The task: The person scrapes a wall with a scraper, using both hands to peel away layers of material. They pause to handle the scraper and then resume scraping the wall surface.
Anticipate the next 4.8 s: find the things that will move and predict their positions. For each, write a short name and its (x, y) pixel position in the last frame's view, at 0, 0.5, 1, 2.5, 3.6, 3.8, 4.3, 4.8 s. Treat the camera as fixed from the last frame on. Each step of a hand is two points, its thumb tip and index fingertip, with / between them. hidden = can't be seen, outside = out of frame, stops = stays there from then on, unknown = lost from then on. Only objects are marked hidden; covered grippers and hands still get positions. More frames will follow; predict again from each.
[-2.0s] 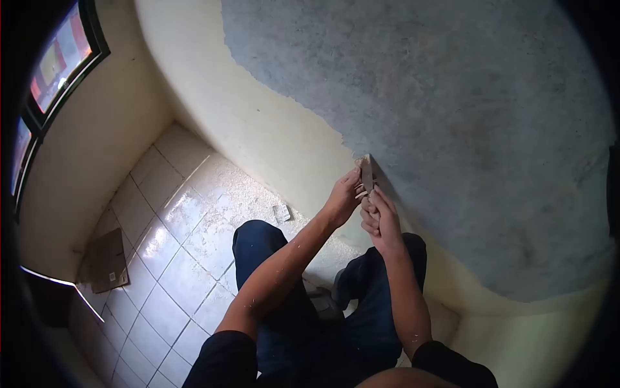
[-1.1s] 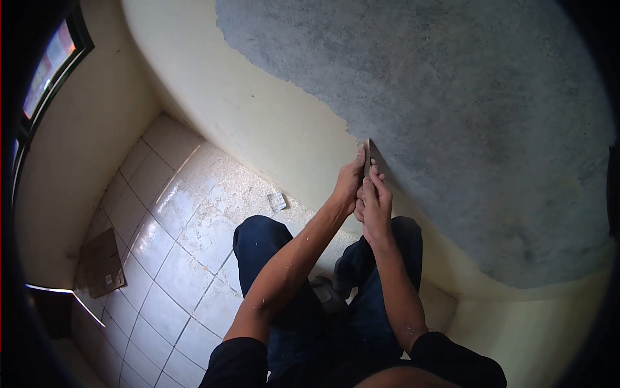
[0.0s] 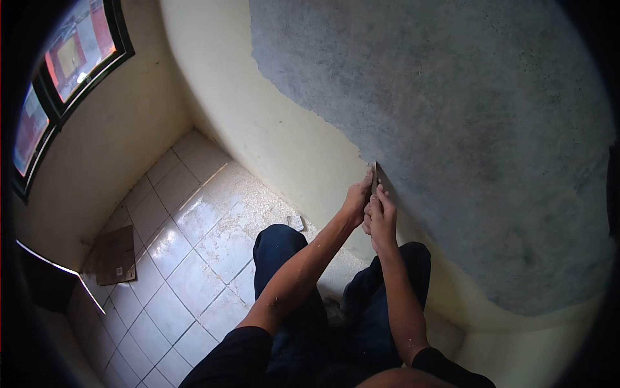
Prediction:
metal scraper with dark handle: (375, 185) (374, 186) (375, 192) (360, 178) (369, 190) (365, 180) (365, 178) (370, 183)
left hand: (371, 169)/(382, 181) (368, 168)/(379, 183) (369, 175)/(380, 188) (355, 160)/(368, 171) (362, 170)/(373, 181) (362, 164)/(372, 176) (359, 163)/(369, 173) (366, 167)/(376, 178)
right hand: (375, 195)/(370, 187) (372, 194)/(371, 182) (374, 203)/(367, 195) (362, 183)/(355, 176) (366, 198)/(361, 187) (366, 189)/(362, 178) (363, 187)/(361, 175) (368, 195)/(363, 183)

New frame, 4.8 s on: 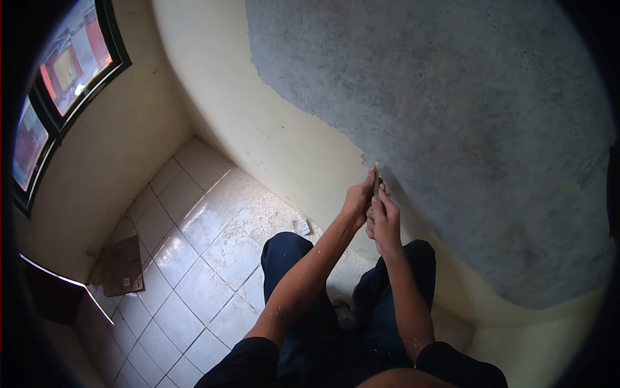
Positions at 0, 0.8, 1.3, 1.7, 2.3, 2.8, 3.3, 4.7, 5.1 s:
metal scraper with dark handle: (376, 186) (365, 169) (370, 176) (361, 168) (360, 165) (358, 168) (360, 171) (358, 180) (355, 180)
left hand: (371, 170)/(381, 181) (358, 152)/(371, 165) (364, 155)/(376, 166) (358, 152)/(366, 165) (354, 148)/(364, 161) (353, 153)/(362, 166) (355, 156)/(363, 172) (348, 157)/(362, 175) (347, 158)/(362, 176)
right hand: (374, 198)/(369, 186) (363, 177)/(358, 167) (367, 186)/(367, 172) (357, 176)/(357, 164) (357, 176)/(356, 163) (353, 179)/(349, 171) (357, 184)/(358, 172) (355, 190)/(351, 182) (356, 192)/(355, 180)

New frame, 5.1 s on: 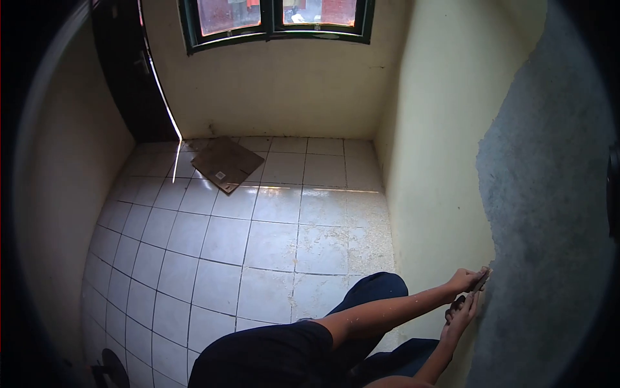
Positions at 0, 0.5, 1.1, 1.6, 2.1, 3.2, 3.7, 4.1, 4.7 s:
metal scraper with dark handle: (477, 285) (476, 290) (472, 308) (470, 331) (469, 325) (471, 322) (476, 324) (475, 318) (476, 317)
left hand: (487, 267)/(481, 286) (486, 271)/(480, 291) (478, 288)/(478, 307) (477, 314)/(477, 330) (473, 310)/(473, 328) (473, 314)/(471, 318) (472, 332)/(483, 312) (469, 323)/(481, 305) (472, 325)/(482, 306)
right hand: (472, 293)/(475, 285) (470, 297)/(471, 289) (471, 315)/(473, 305) (470, 337)/(472, 329) (466, 330)/(474, 324) (470, 325)/(471, 320) (469, 327)/(479, 317) (469, 321)/(482, 309) (470, 318)/(482, 308)

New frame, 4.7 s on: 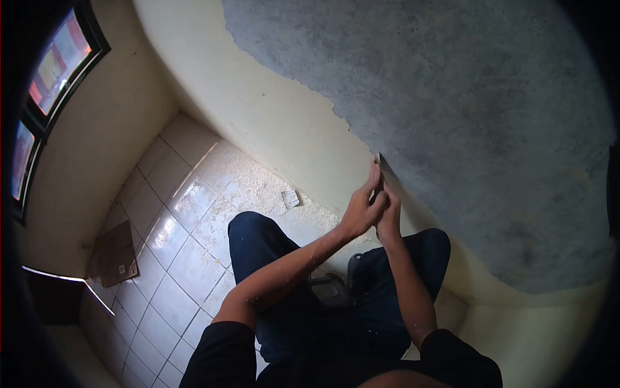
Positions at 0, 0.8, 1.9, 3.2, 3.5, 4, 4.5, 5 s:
metal scraper with dark handle: (381, 179) (381, 183) (376, 179) (389, 185) (391, 201) (384, 196) (368, 186) (373, 186)
left hand: (382, 192)/(376, 163) (389, 201)/(381, 171) (382, 191)/(375, 160) (348, 168)/(343, 152) (371, 182)/(372, 165) (391, 201)/(386, 176) (373, 181)/(361, 152) (373, 180)/(364, 164)
right hand: (375, 186)/(378, 164) (378, 198)/(383, 178) (366, 197)/(372, 175) (387, 197)/(385, 183) (389, 215)/(389, 194) (383, 213)/(381, 194) (362, 198)/(369, 169) (370, 216)/(374, 185)

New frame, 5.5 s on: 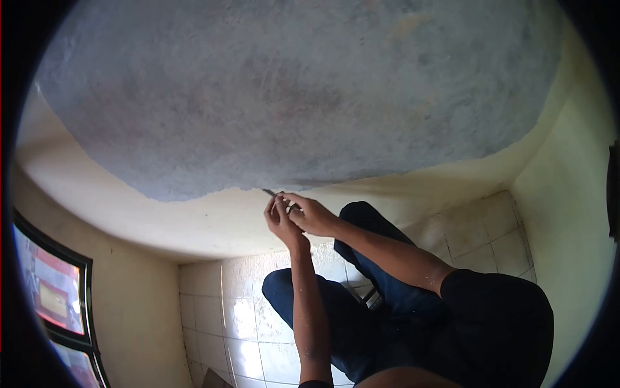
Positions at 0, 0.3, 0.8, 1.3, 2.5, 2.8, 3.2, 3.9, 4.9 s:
metal scraper with dark handle: (282, 201) (288, 191) (279, 196) (269, 199) (275, 199) (271, 200) (268, 202) (265, 207) (262, 206)
left hand: (278, 201)/(277, 196) (294, 201)/(287, 190) (288, 201)/(268, 190) (279, 208)/(262, 195) (276, 206)/(261, 194) (274, 204)/(255, 195) (271, 206)/(251, 195) (268, 213)/(251, 198) (271, 216)/(251, 202)
right hand: (290, 210)/(281, 192) (300, 200)/(292, 190) (284, 205)/(277, 190) (274, 207)/(270, 193) (280, 203)/(272, 193) (278, 202)/(270, 194) (273, 202)/(267, 196) (266, 212)/(256, 198) (254, 210)/(251, 202)

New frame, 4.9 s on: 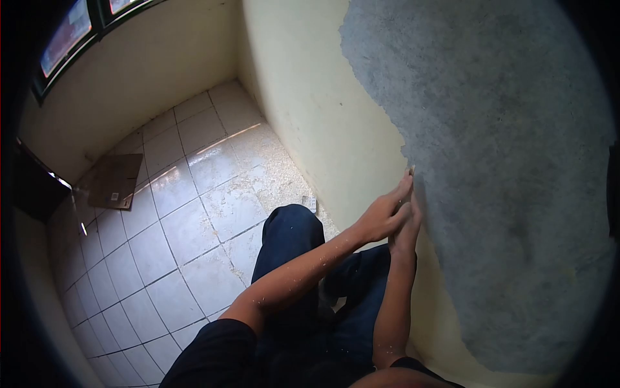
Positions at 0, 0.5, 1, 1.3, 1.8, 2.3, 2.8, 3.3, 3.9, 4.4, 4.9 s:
left hand: (406, 202)/(408, 173) (403, 185)/(404, 168) (413, 190)/(411, 173) (410, 192)/(410, 174) (413, 194)/(411, 171) (413, 199)/(412, 173) (412, 201)/(412, 173) (411, 199)/(409, 171) (405, 198)/(408, 174) (406, 203)/(411, 178) (403, 193)/(404, 172)
right hand: (405, 181)/(403, 169) (399, 187)/(402, 172) (405, 201)/(403, 188) (411, 196)/(410, 184) (407, 202)/(403, 193) (408, 195)/(407, 183) (409, 197)/(408, 184) (405, 195)/(407, 182) (402, 196)/(401, 185) (402, 200)/(409, 182) (399, 189)/(405, 172)

